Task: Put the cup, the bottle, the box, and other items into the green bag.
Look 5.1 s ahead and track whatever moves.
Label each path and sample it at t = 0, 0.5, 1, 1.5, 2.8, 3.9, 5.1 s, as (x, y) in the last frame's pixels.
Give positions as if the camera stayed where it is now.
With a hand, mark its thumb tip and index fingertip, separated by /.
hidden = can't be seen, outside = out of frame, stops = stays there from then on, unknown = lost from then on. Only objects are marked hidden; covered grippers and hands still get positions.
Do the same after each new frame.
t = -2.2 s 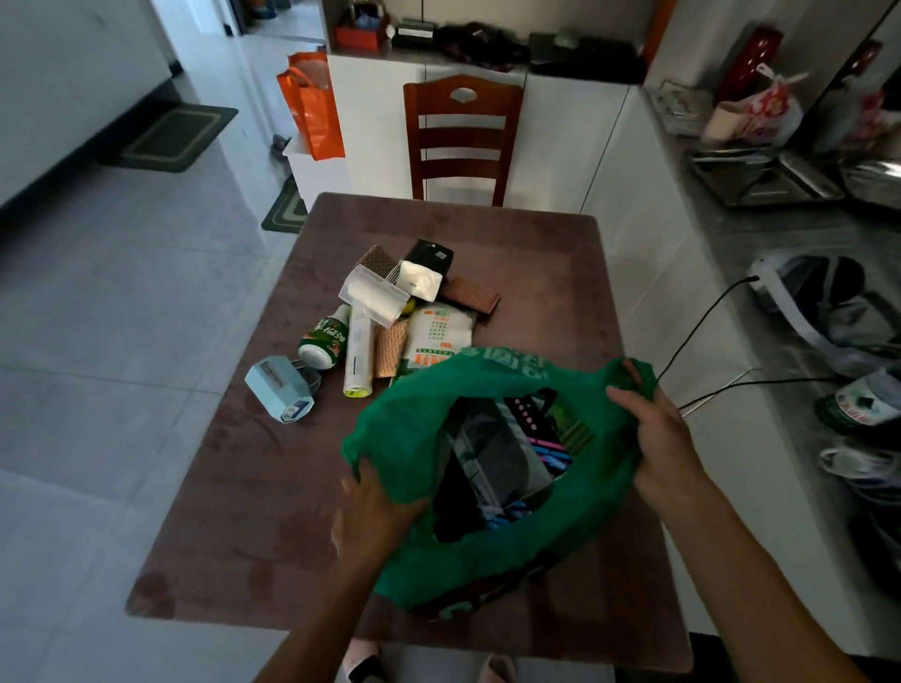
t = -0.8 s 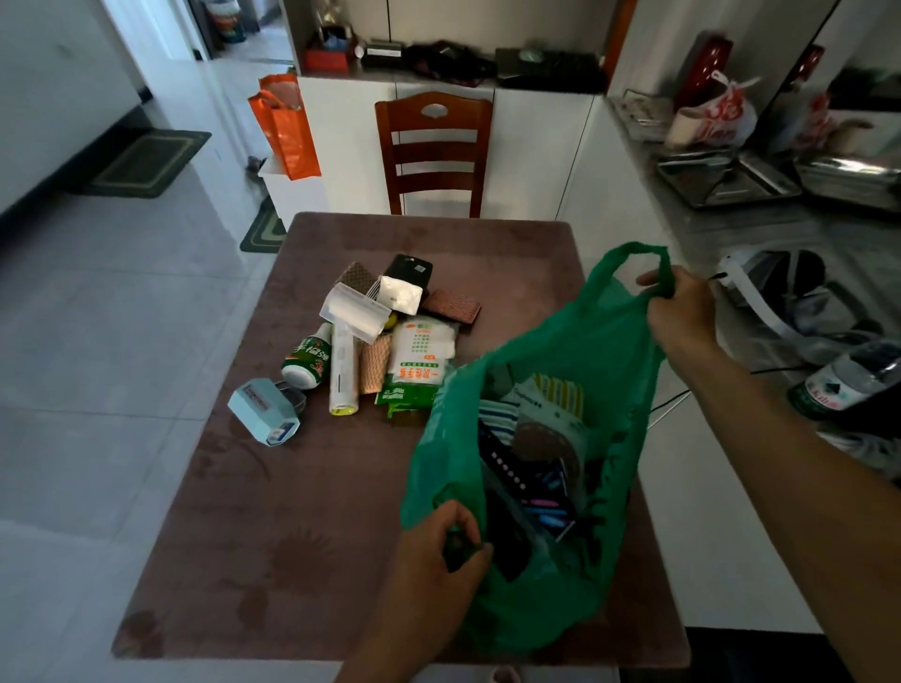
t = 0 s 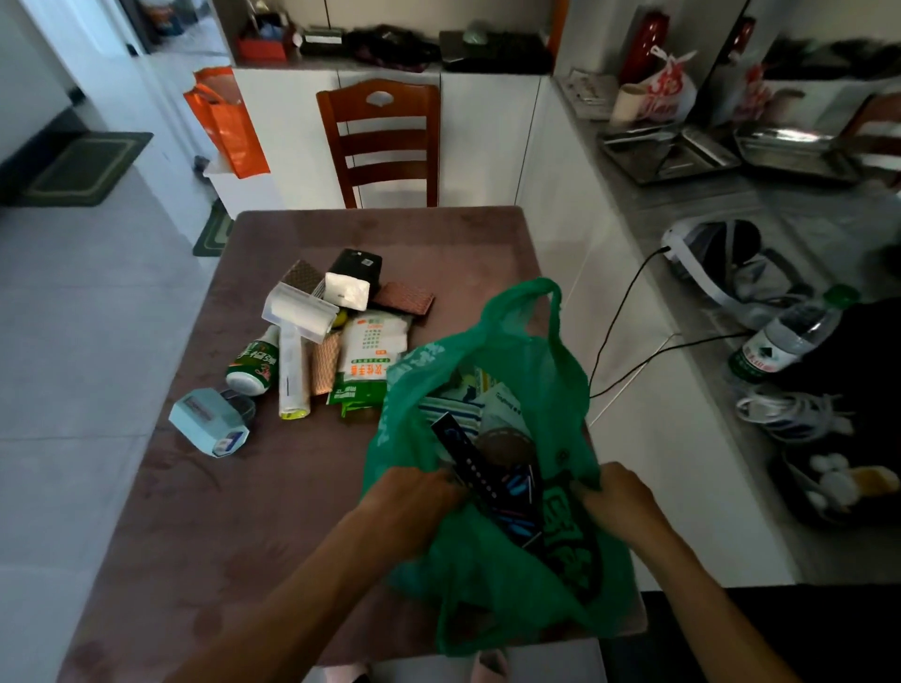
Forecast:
green plastic shopping bag: (496, 472) (487, 463) (495, 456) (492, 420) (509, 442) (486, 439) (486, 439)
light blue cup: (210, 423) (210, 423) (210, 423) (210, 423) (459, 388) (418, 362) (418, 362)
white and green bottle: (255, 363) (255, 363) (255, 363) (255, 363) (255, 363) (216, 355) (495, 402)
left hand: (434, 516)/(467, 484) (419, 521)/(427, 521) (413, 494)/(442, 482) (268, 423)/(264, 409) (477, 402)/(457, 349) (205, 369)/(186, 355) (433, 412)/(443, 367)
right hand: (563, 483)/(578, 469) (561, 343)/(575, 369) (545, 363)/(571, 326) (293, 399)/(296, 371) (559, 306)/(556, 311) (263, 345)/(261, 345) (461, 357)/(470, 355)

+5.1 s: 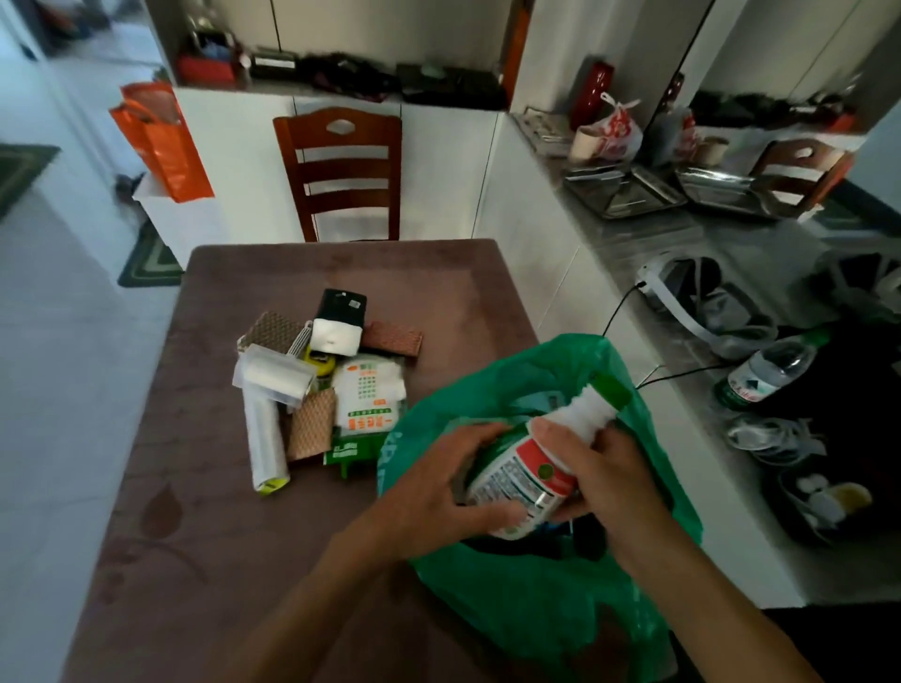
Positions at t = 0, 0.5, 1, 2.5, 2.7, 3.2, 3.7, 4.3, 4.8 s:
green plastic shopping bag: (542, 528) (553, 504) (572, 488) (532, 489) (533, 489) (533, 489) (533, 489) (533, 489) (508, 484)
white and green bottle: (542, 462) (553, 457) (472, 425) (442, 408) (442, 408) (442, 408) (442, 408) hidden hidden
green pack of disposable gloves: (367, 406) (367, 406) (367, 406) (367, 406) (367, 406) (357, 390) (302, 352) (573, 405) (534, 462)
left hand: (513, 496)/(503, 437) (445, 441)/(432, 391) (459, 438)/(465, 367) (413, 420)/(384, 378) (350, 437)/(340, 422) (353, 426)/(360, 418) (237, 347)/(260, 325) (508, 466)/(486, 433) (495, 572)/(509, 558)
right hand: (536, 432)/(541, 427) (560, 474)/(557, 432) (499, 443)/(485, 403) (550, 388)/(564, 366) (517, 365)/(527, 333) (466, 418)/(464, 406) (467, 370)/(470, 331) (630, 387)/(642, 372) (580, 465)/(575, 453)

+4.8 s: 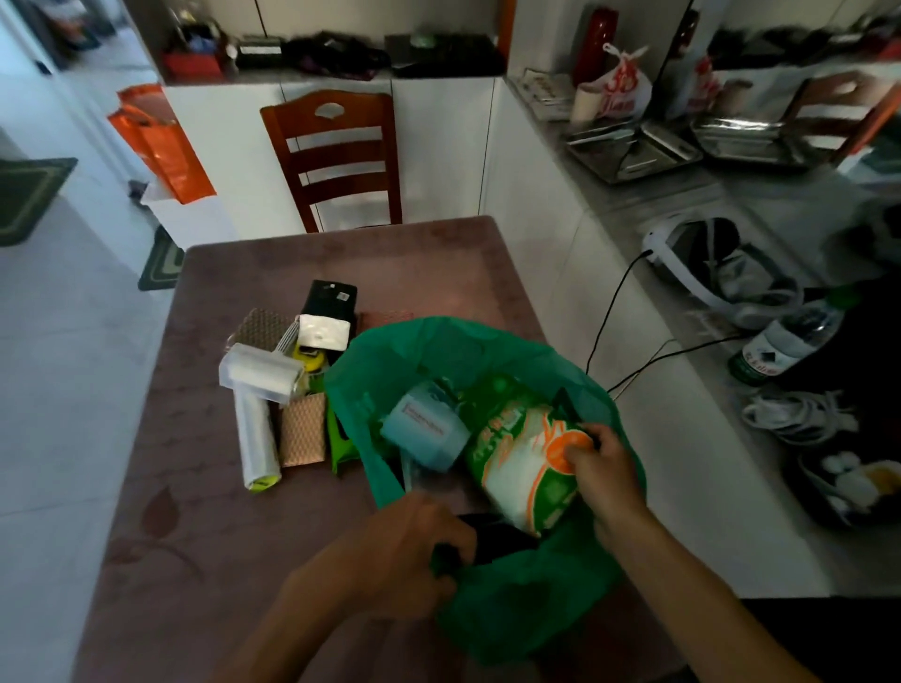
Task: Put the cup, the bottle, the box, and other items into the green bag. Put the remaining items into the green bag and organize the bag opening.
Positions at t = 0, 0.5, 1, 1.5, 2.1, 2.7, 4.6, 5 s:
green plastic shopping bag: (490, 479) (510, 503) (510, 503) (510, 503) (488, 497) (487, 485) stops
green pack of disposable gloves: (521, 453) (459, 437) stops
roll of plastic wrap: (255, 434) (255, 434) (238, 427) (324, 403) (518, 459) (525, 446) stops
green wet wipes pack: (339, 430) (339, 430) (339, 430) (339, 430) (339, 430) (339, 430) (311, 428) (251, 499)
left hand: (450, 580)/(468, 565) (318, 447)/(320, 440) (269, 457)/(246, 469) (202, 503)/(225, 409) (424, 412)/(440, 363) (285, 463)/(282, 464) (339, 455)/(325, 457) (280, 539)/(227, 470)
right hand: (562, 458)/(558, 444) (461, 422)/(460, 404) (431, 448)/(421, 432) (416, 444)/(392, 342) (518, 507)/(541, 475) (430, 438)/(422, 427) (456, 450)/(453, 408) (511, 416)/(520, 340)

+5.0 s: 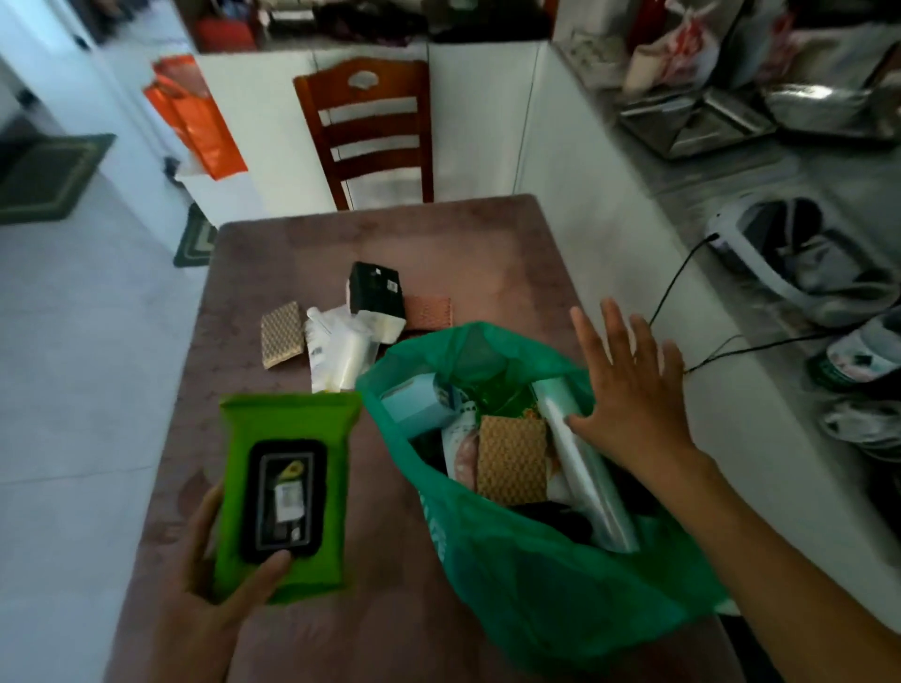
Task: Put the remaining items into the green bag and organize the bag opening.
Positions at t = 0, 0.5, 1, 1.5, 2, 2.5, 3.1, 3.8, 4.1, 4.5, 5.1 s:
green plastic shopping bag: (542, 500) (557, 482) (519, 463) (519, 463) (543, 490) (549, 481) (549, 481) (549, 481) (549, 481) (525, 478) (536, 480)
green wet wipes pack: (286, 496) (508, 423) (490, 410) stops
lint roller with clear cover: (346, 355) (346, 355) (346, 355) (355, 344) (519, 480) (566, 448) stops
dark green and white tissue pack: (376, 300) (376, 300) (376, 300) (376, 300) (376, 300) (376, 300) (376, 300) (348, 295) (333, 291) (641, 559) (554, 561)
left hand: (317, 542)/(261, 463) (457, 440)/(472, 403) (313, 407)/(305, 383) (365, 370)/(338, 339) (510, 510)/(528, 423) (567, 492)/(548, 436) (328, 404)/(336, 409) (312, 458)/(300, 416) (314, 424)/(317, 423) (556, 654)/(565, 614) (593, 651)/(596, 637)
right hand: (565, 412)/(579, 327) (592, 306)/(611, 349) (422, 336)/(415, 317) (514, 360)/(507, 348) (636, 370)/(633, 376) (593, 420)/(557, 356) (392, 326)/(387, 319) (343, 312)/(386, 297) (378, 321)/(405, 292) (689, 562)/(642, 488) (602, 594)/(561, 512)

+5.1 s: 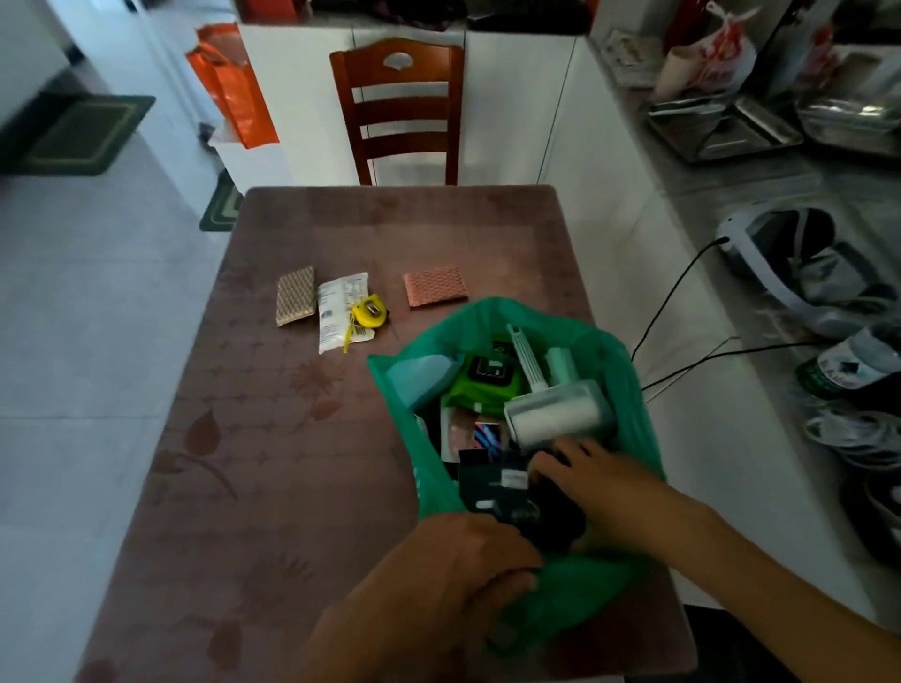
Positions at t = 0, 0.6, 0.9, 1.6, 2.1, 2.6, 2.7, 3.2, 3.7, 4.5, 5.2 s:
green plastic shopping bag: (521, 458) (568, 469) (568, 469) (568, 469) (533, 474) (475, 448) (479, 445) (470, 450) (457, 427) (451, 408) (436, 375)
dark green and white tissue pack: (514, 500) hidden hidden (353, 436) stops
yellow tape measure: (367, 313) (367, 313) (367, 315) (461, 382) (451, 381) stops
left hand: (537, 576)/(543, 568) (313, 358)/(314, 351) (334, 396)/(333, 345) (356, 395)/(352, 389) (440, 484)/(438, 492) (362, 337)/(377, 354) (372, 354)/(367, 367) (324, 426)/(312, 438) (290, 297)/(273, 244) (250, 327)/(248, 306) (316, 300)/(309, 301)
right hand: (561, 549)/(534, 475) (338, 314)/(341, 304) (360, 326)/(360, 291) (444, 385)/(417, 366) (540, 327)/(531, 309) (602, 376)/(589, 384) (595, 385)/(588, 400) (573, 392)/(564, 387) (499, 251)/(501, 223) (596, 291)/(611, 292) (399, 259)/(411, 263)

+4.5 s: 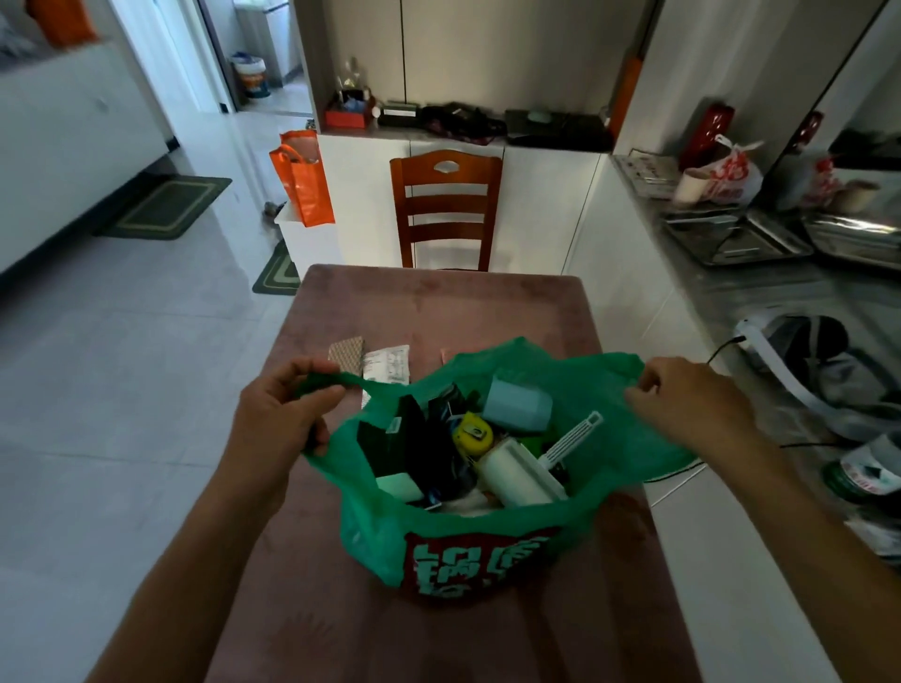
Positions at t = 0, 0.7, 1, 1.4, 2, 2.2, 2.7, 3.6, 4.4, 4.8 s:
green plastic shopping bag: (486, 479) (468, 446) (468, 446) (468, 446) (468, 446) (468, 446) (468, 446) (475, 487) (477, 481) (468, 457)
beige woven scouring sponge: (345, 355) (345, 355) (344, 353) (350, 367) (430, 372) (457, 373) (427, 286) hidden hidden (527, 388)
pink scouring sponge: (452, 356) (452, 356) (457, 351) (465, 360) (421, 358) (426, 370) (460, 298) (502, 396) stops
white printed packet: (386, 368) (386, 368) (386, 368) (386, 368) (386, 381) (387, 381) (379, 343) (464, 445) stops
left hand: (340, 395)/(343, 378) (369, 369)/(363, 369) (360, 363)/(347, 371) (346, 357)/(343, 363) (391, 375)/(375, 375) (382, 375)/(370, 376) (375, 340)/(363, 328) (453, 430)/(457, 395) (290, 383)/(308, 373) (318, 278)/(334, 274)
right hand: (625, 384)/(639, 386) (448, 340)/(457, 342) (445, 352)/(454, 348) (453, 347)/(461, 341) (419, 352)/(428, 344) (423, 367)/(432, 354) (461, 299)/(474, 273) (619, 397)/(651, 361) (618, 326)/(616, 353) (598, 260)/(582, 273)

